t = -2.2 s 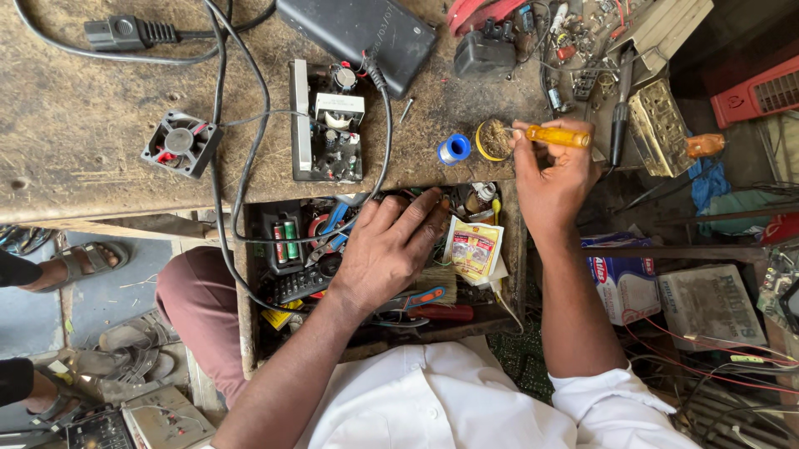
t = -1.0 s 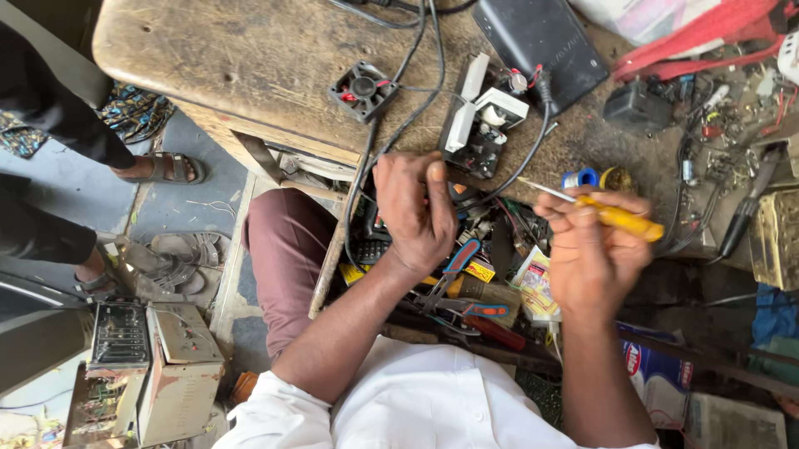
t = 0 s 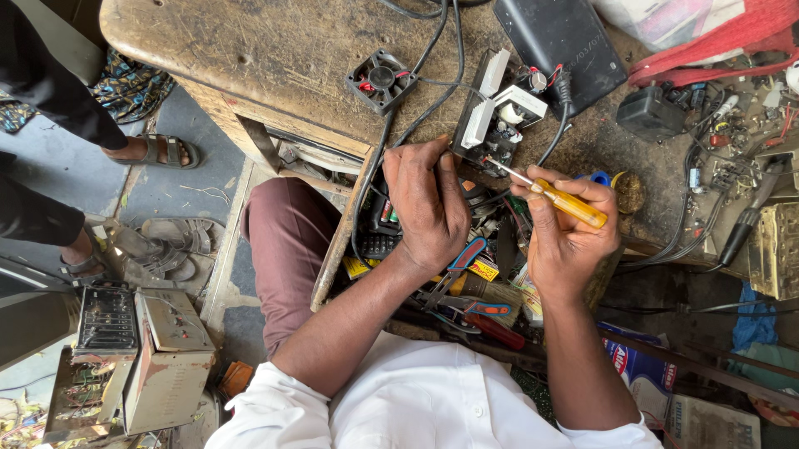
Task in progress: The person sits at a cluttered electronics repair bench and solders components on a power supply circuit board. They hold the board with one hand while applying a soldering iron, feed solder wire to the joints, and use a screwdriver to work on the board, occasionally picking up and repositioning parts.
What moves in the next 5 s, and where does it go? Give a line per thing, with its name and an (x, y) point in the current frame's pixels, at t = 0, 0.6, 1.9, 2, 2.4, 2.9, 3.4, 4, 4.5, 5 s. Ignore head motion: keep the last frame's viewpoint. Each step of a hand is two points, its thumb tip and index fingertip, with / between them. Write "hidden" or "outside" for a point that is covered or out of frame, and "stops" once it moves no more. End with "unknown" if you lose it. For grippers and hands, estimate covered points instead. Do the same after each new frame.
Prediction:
yellow-handled screwdriver: (551, 195) (550, 196) (555, 253) (506, 256) (509, 261) stops
soldering iron with black handle: (752, 212) (752, 212) (752, 212) (752, 212) (752, 212) (752, 212) (752, 212) (754, 215) (777, 259) (666, 276)
left hand: (445, 156)/(448, 139) (445, 155)/(447, 139) (444, 154)/(449, 138) (445, 154)/(451, 139) (454, 156)/(457, 141) (467, 159)/(466, 140) stops
right hand: (537, 194)/(565, 183) (533, 198)/(562, 186) (540, 251)/(542, 234) (510, 262)/(515, 245) (671, 248)/(712, 233) (577, 178)/(617, 153) (749, 266)/(798, 276) (741, 239)/(767, 242) (787, 294)/outside (709, 298)/(702, 292)

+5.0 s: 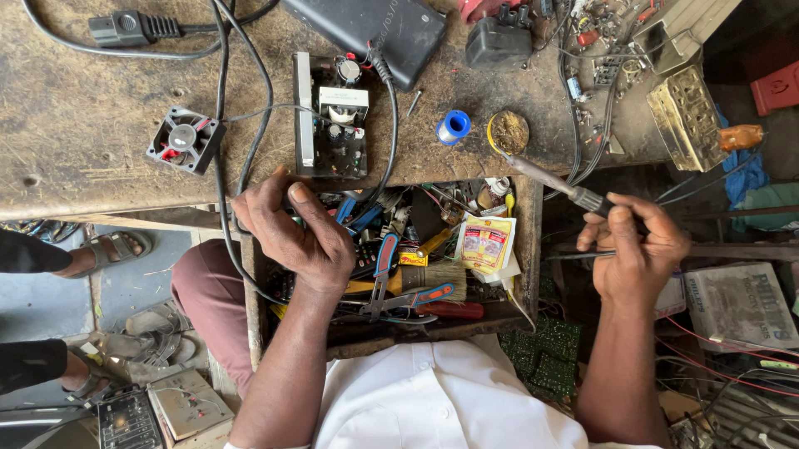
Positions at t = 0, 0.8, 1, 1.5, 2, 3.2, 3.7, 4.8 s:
soldering iron with black handle: (582, 197) (573, 192) (574, 192) (580, 187) (578, 191) (573, 192) (597, 186) (521, 199)
left hand: (296, 186)/(283, 170) (297, 185)/(285, 171) (296, 186)/(284, 173) (293, 185)/(280, 170) (292, 186)/(283, 173) (292, 183)/(281, 170) (298, 189)/(257, 168) (375, 191)/(272, 171)
right hand: (617, 209)/(610, 204) (606, 202)/(601, 196) (604, 201)/(598, 194) (616, 201)/(608, 197) (611, 202)/(606, 197) (603, 203)/(599, 195) (639, 201)/(628, 199) (532, 226)/(549, 221)

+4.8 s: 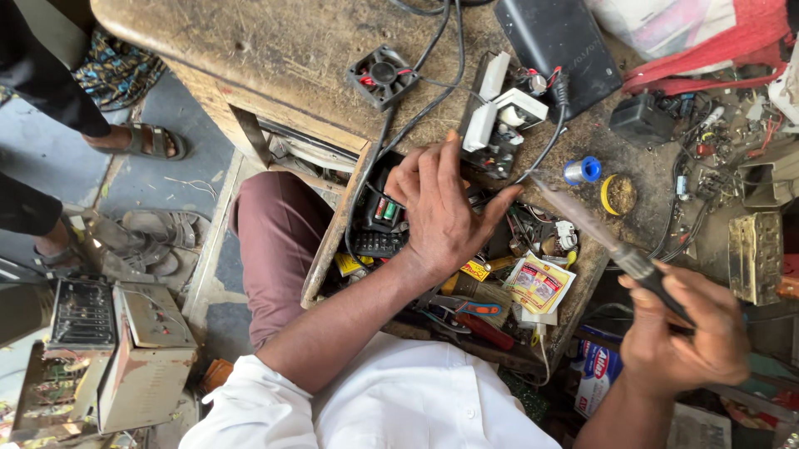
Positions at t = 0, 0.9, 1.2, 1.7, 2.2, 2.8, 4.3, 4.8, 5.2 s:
soldering iron with black handle: (624, 256) (584, 243) stops
right hand: (645, 281)/(668, 283) (592, 269)/(621, 268) (593, 269)/(622, 268) (591, 268)/(619, 268) (590, 270)/(617, 268) (589, 267)/(615, 267) (591, 265)/(613, 267) (594, 265)/(619, 264) (598, 263)/(626, 261)

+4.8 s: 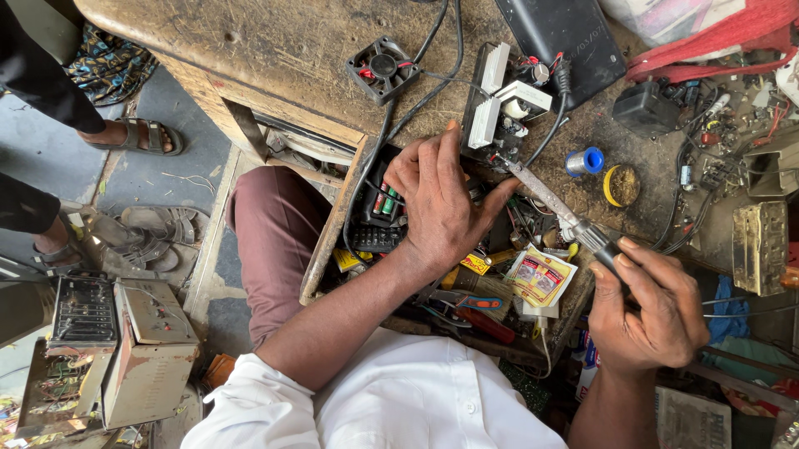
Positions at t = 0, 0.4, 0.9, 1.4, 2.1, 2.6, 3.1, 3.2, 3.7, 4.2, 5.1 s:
soldering iron with black handle: (583, 231) (587, 231) (587, 228) (588, 228) (600, 233) (599, 236) (592, 235) (591, 236) (595, 233) (590, 228) (588, 227)
blue solder wire spool: (584, 162) (584, 162) (584, 162) (584, 162) (584, 162) (587, 162) (624, 148) (694, 101) (436, 159) (447, 173) (442, 173)
left hand: (509, 184)/(450, 124) (510, 185)/(450, 124) (510, 184)/(450, 123) (510, 183)/(452, 121) (579, 149)/(580, 96) (585, 184)/(641, 148) (629, 163)/(643, 142) (725, 130)/(737, 106) (473, 164)/(466, 152) (478, 181)/(491, 172) (472, 179)/(471, 178)
right hand: (596, 258)/(622, 257) (600, 257)/(629, 254) (601, 254)/(626, 255) (602, 253)/(630, 252) (617, 259)/(640, 255) (608, 262)/(640, 259) (605, 260)/(632, 259) (605, 259)/(633, 258) (607, 254)/(635, 252) (603, 249)/(632, 247) (602, 248)/(629, 246)

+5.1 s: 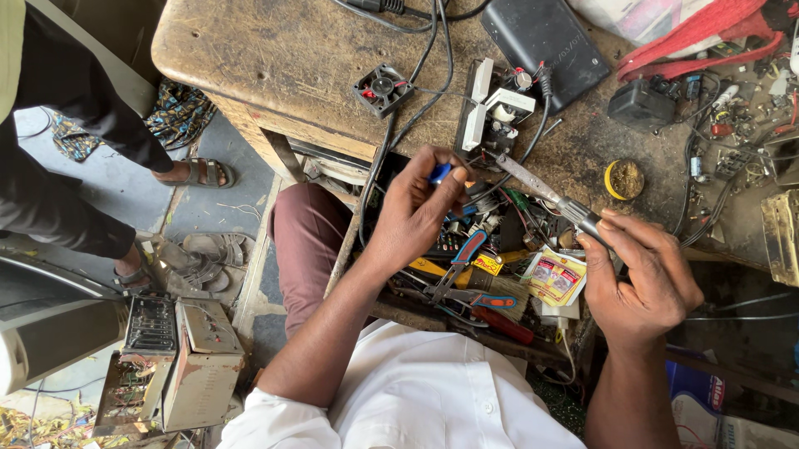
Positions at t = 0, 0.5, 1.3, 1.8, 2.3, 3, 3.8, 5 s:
soldering iron with black handle: (569, 210) (563, 209) (576, 189) (581, 178) stops
blue solder wire spool: (439, 173) (438, 182) (450, 187) stops
left hand: (460, 174)/(462, 173) (456, 163)/(451, 157) (463, 170)/(455, 164) stops
right hand: (586, 229)/(606, 223) (585, 227)/(607, 218) (618, 205)/(633, 193) (627, 187)/(632, 179) (627, 187)/(630, 183) (625, 187)/(627, 184) stops

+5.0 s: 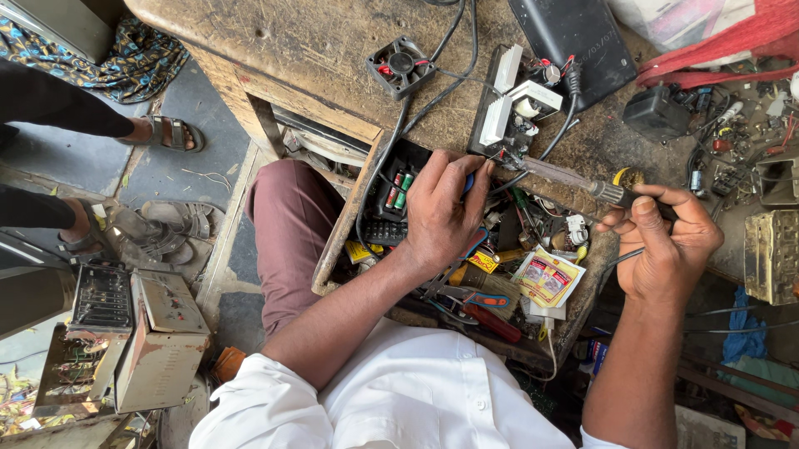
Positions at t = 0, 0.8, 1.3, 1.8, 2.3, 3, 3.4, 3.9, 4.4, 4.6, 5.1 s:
soldering iron with black handle: (603, 192) (708, 216) (798, 312) (793, 235) (772, 231) (744, 227) stops
blue solder wire spool: (469, 181) (456, 188) (502, 191) (477, 198) (453, 197) (451, 196) hidden hidden hidden hidden hidden
wire cutter with blue and red handles: (457, 282) (457, 282) (457, 282) (457, 282) (457, 282) (502, 288) (534, 256) (568, 225) (557, 172) stops
left hand: (489, 168)/(483, 161) (479, 168)/(471, 161) (495, 192)/(495, 188) (488, 184)/(486, 182) (473, 174)/(469, 180) (475, 175)/(468, 172) (517, 250)/(524, 219) (516, 195)/(507, 171) (509, 167)/(501, 152) stops
right hand: (641, 199)/(639, 198) (743, 249)/(734, 252) outside outside (713, 246)/(716, 243) (520, 297)/(521, 284) (559, 298)/(577, 279) (562, 221)/(581, 184) (561, 192)/(561, 144) (566, 193)/(563, 140) (570, 192)/(558, 137)

